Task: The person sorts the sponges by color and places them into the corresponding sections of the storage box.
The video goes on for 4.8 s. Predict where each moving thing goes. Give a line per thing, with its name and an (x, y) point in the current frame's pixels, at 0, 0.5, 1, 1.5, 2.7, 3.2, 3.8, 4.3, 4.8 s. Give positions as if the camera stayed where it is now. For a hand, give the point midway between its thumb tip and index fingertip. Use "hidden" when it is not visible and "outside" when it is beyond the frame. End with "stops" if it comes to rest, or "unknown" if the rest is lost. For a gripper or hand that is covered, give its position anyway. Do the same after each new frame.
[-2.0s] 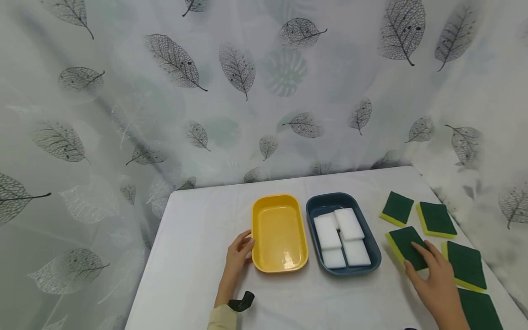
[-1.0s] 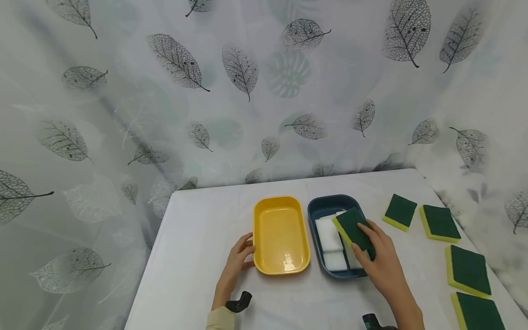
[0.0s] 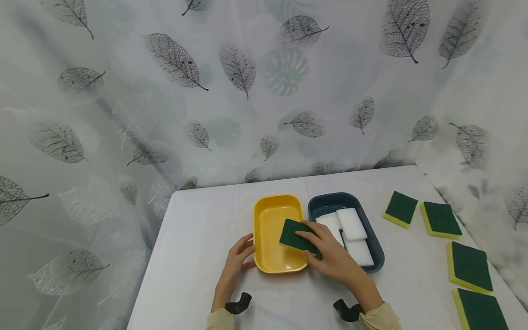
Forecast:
green and yellow sponge: (300, 237) (284, 251) (279, 255) stops
right hand: (302, 243) (287, 255) (281, 257) (280, 260) (279, 254) (286, 254) (317, 239) (353, 223) (396, 214)

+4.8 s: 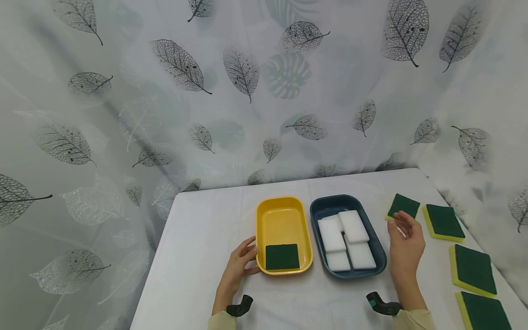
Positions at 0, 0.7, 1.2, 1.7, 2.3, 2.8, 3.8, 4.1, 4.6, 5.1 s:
green and yellow sponge: (403, 209) (403, 209) (403, 211) (402, 210) (403, 210) (403, 210) (399, 204) (391, 193) (373, 190) (352, 195)
right hand: (398, 216) (410, 208) (407, 211) (401, 216) (400, 217) (401, 216) (403, 208) (396, 197) (381, 195) (361, 197)

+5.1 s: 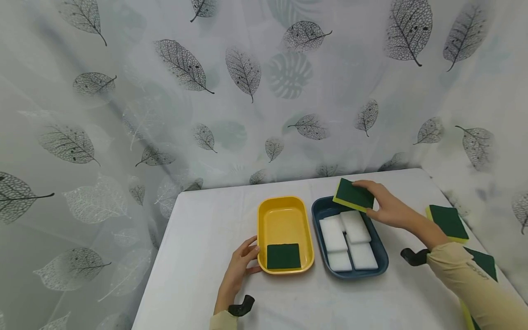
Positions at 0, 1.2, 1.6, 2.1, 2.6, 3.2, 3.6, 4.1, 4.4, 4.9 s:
green and yellow sponge: (354, 195) (297, 215) (289, 220) (283, 224) (282, 229) (281, 233) stops
right hand: (363, 197) (301, 217) (292, 221) (288, 227) (287, 232) (288, 236) (287, 238) (286, 235) (288, 232) (291, 233)

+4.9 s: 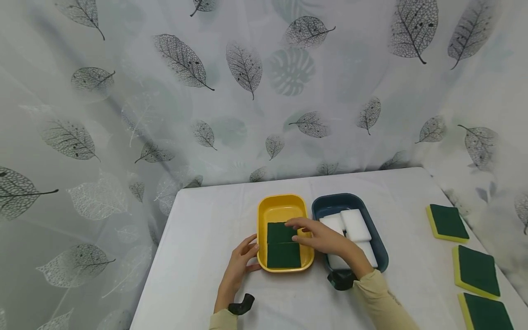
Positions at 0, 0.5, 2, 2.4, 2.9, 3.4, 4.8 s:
green and yellow sponge: (477, 271) (477, 271) (477, 271) (477, 271) (476, 268) (474, 267) (457, 256)
right hand: (291, 232) (313, 216) (477, 242) (507, 267) (497, 277) (494, 274) (468, 250)

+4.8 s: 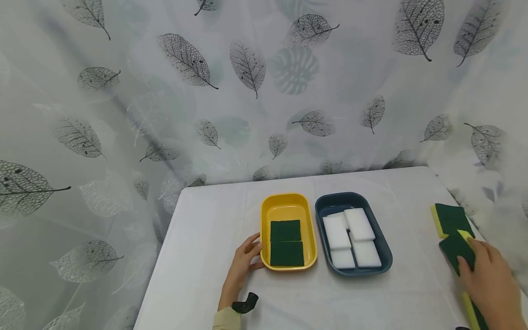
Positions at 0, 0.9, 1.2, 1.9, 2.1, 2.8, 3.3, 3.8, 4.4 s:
green and yellow sponge: (462, 255) (461, 242) (463, 235) (443, 223) (427, 218) (374, 200) (339, 199) (312, 200) (299, 206)
right hand: (473, 250) (462, 237) (460, 230) (440, 213) (423, 205) (371, 189) (338, 189) (314, 192) (299, 199)

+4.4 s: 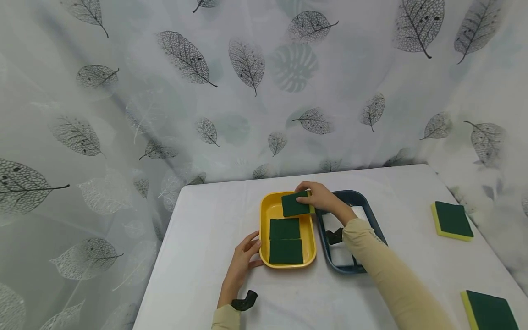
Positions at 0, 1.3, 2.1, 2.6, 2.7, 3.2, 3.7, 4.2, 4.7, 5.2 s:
green and yellow sponge: (298, 204) (284, 208) stops
right hand: (298, 197) (286, 200) (284, 206) (283, 215) (283, 216) (283, 215) (285, 209) (293, 210) (322, 210) (373, 212)

